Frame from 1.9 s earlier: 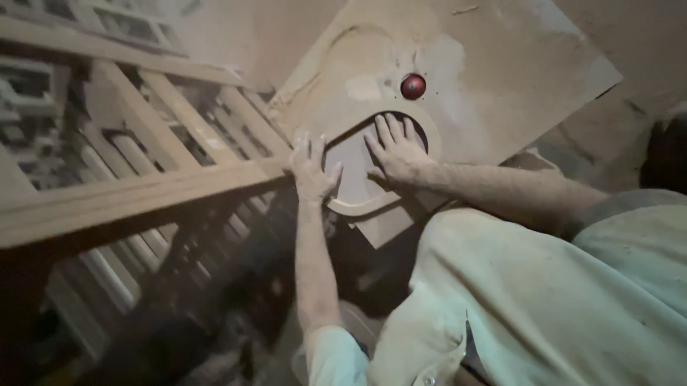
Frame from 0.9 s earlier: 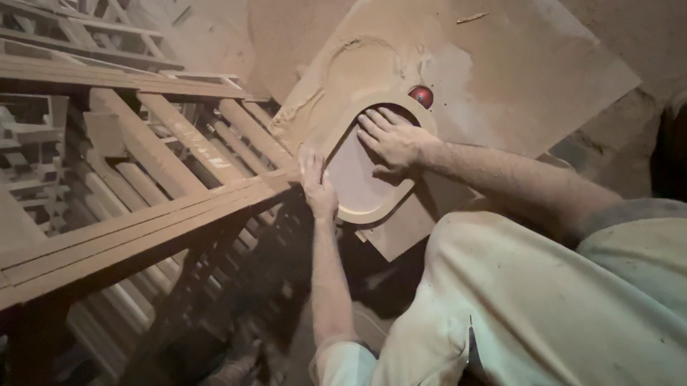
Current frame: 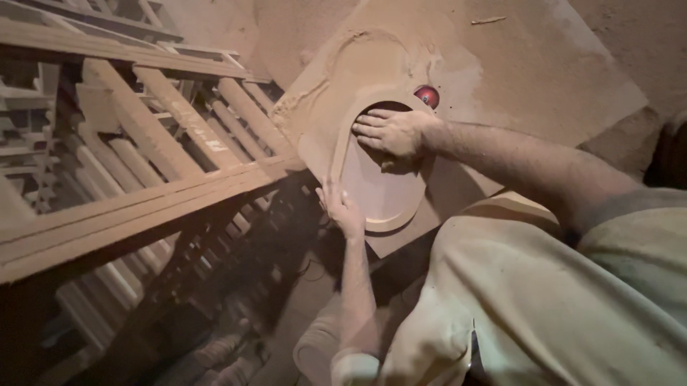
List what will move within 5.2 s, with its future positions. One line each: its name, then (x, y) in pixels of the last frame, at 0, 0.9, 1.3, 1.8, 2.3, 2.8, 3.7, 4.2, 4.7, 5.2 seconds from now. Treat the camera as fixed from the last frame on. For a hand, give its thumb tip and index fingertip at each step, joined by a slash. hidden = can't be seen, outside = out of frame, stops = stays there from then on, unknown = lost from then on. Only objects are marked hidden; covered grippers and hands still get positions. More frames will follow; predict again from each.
oval wooden tray: (384, 164) (404, 180) (405, 179) (404, 181) (404, 171) (403, 172) (406, 173) (411, 171) (407, 164) (424, 165)
left hand: (344, 192)/(334, 174) outside outside (377, 208)/(357, 177) (389, 196)/(371, 150) (392, 192)/(367, 157) (402, 199)/(366, 172) (416, 199)/(370, 183) (415, 190)/(366, 179) (428, 193)/(384, 182)
right hand: (390, 169)/(361, 137) (388, 193)/(371, 168) (390, 194)/(373, 167) (386, 193)/(386, 146) (382, 185)/(392, 129) (380, 188)/(385, 131) (388, 192)/(370, 149) (396, 194)/(369, 157) (387, 183)/(362, 152) (418, 178)/(409, 141)

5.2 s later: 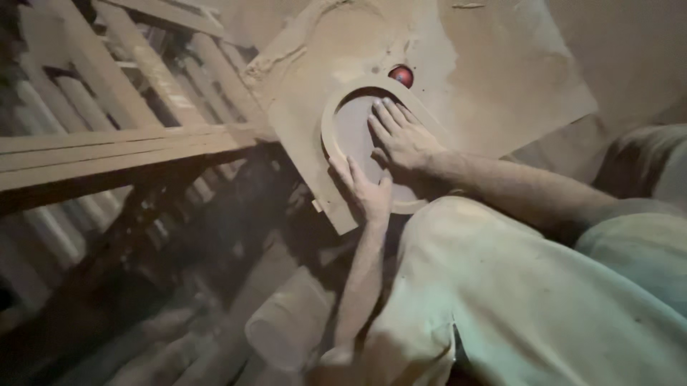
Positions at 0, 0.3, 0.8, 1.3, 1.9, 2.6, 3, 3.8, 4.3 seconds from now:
oval wooden tray: (384, 145) (380, 146) (385, 140) (368, 130) (367, 129) (359, 139) (361, 148) (365, 156) (360, 152)
left hand: (385, 173)/(345, 158) (366, 175)/(347, 150) (356, 170)/(357, 144) (344, 165)/(346, 147) (345, 175)/(344, 150) (345, 187)/(341, 165) (350, 199)/(350, 178) (376, 199)/(368, 185) (387, 194)/(370, 181)
right hand: (376, 156)/(372, 119) (377, 149)/(376, 110) (375, 146)/(372, 105) (360, 129)/(354, 92) (355, 140)/(347, 105) (348, 148)/(330, 116) (353, 153)/(331, 133) (349, 167)/(334, 162) (343, 167)/(333, 164)

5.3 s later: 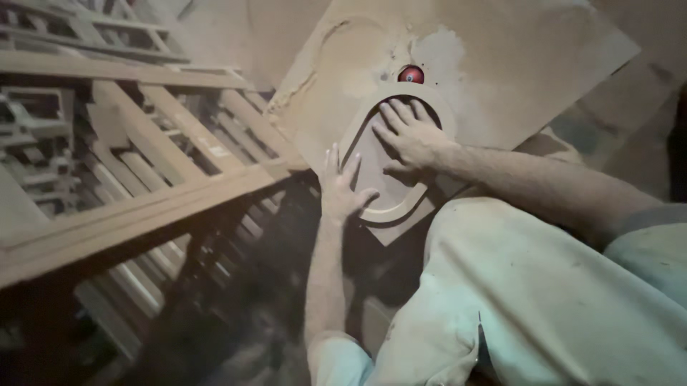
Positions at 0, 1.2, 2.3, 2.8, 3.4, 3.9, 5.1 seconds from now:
oval wooden tray: (391, 155) (387, 161) (400, 163) (405, 159) (412, 153) (408, 154) (361, 123)
left hand: (376, 194)/(356, 155) (376, 190)/(351, 159) (405, 197)/(369, 176) (412, 192)/(375, 180) (432, 195)/(394, 172) (421, 205)/(412, 207) (385, 164)/(375, 170)
right hand: (388, 171)/(378, 125) (385, 173)/(363, 132) (401, 170)/(364, 141) (399, 161)/(363, 144) (401, 165)/(390, 130) (395, 162)/(391, 118) (339, 129)/(327, 96)

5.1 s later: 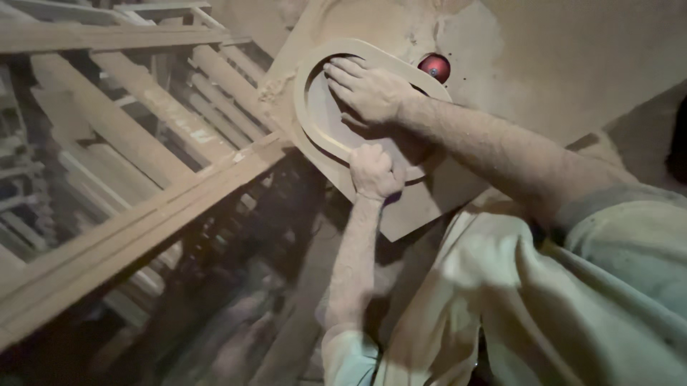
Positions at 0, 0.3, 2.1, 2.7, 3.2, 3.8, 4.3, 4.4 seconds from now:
oval wooden tray: (372, 113) (380, 109) outside (428, 171) (386, 281) (345, 327) stops
left hand: (399, 160)/(388, 167) (404, 155)/(393, 163) (364, 215)/(329, 222) (456, 210)/(448, 189) (390, 315)/(388, 307) (341, 350)/(341, 339) (382, 324)/(379, 321) (405, 316)/(399, 312)
right hand: (347, 119)/(333, 79) (375, 127)/(369, 78) (521, 54)/outside (416, 201)/(404, 169) (489, 222)/(484, 205) (544, 272)/(555, 257) (557, 304)/(581, 294) (563, 295)/(586, 286)

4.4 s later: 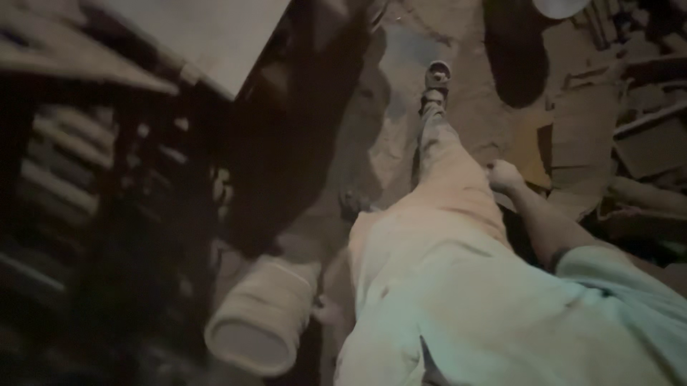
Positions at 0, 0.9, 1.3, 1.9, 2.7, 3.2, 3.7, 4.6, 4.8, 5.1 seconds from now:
oval wooden tray: (560, 5) (543, 24) outside (277, 41) (258, 15) (251, 14) (240, 23) (218, 28) (215, 31) (212, 37)
left hand: (327, 286)/(321, 289) (387, 146)/(378, 157) (454, 52)/(434, 47) (253, 31)/(253, 34) (235, 12)/(216, 7) outside outside outside outside outside/(166, 2)
right hand: (470, 169)/(486, 157) outside outside (318, 12)/outside outside outside outside outside outside outside

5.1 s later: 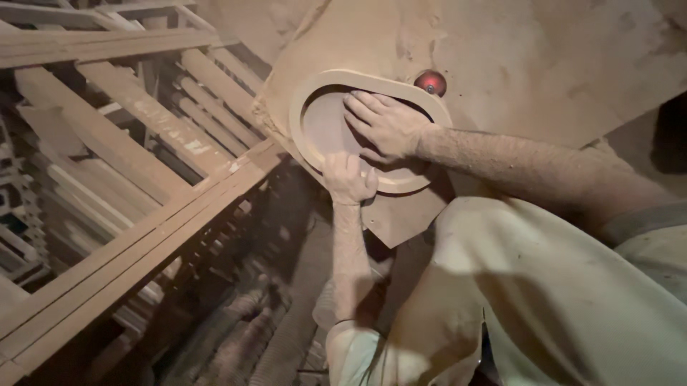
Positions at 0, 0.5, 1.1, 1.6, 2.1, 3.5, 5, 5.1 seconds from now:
oval wooden tray: (370, 131) (370, 140) (371, 141) (400, 153) (398, 153) (393, 165) (405, 166) (403, 166)
left hand: (375, 167)/(357, 166) (388, 172)/(373, 178) (392, 171)/(384, 180) (419, 180)/(410, 187) (363, 165)/(339, 147) (382, 198)/(344, 175) (402, 212)/(371, 176) (398, 211)/(373, 169)
right hand: (364, 153)/(349, 110) (368, 160)/(343, 130) (362, 156)/(342, 145) (399, 167)/(387, 140) (406, 163)/(414, 115) (397, 171)/(375, 133) (380, 171)/(390, 123) (379, 169)/(389, 121)

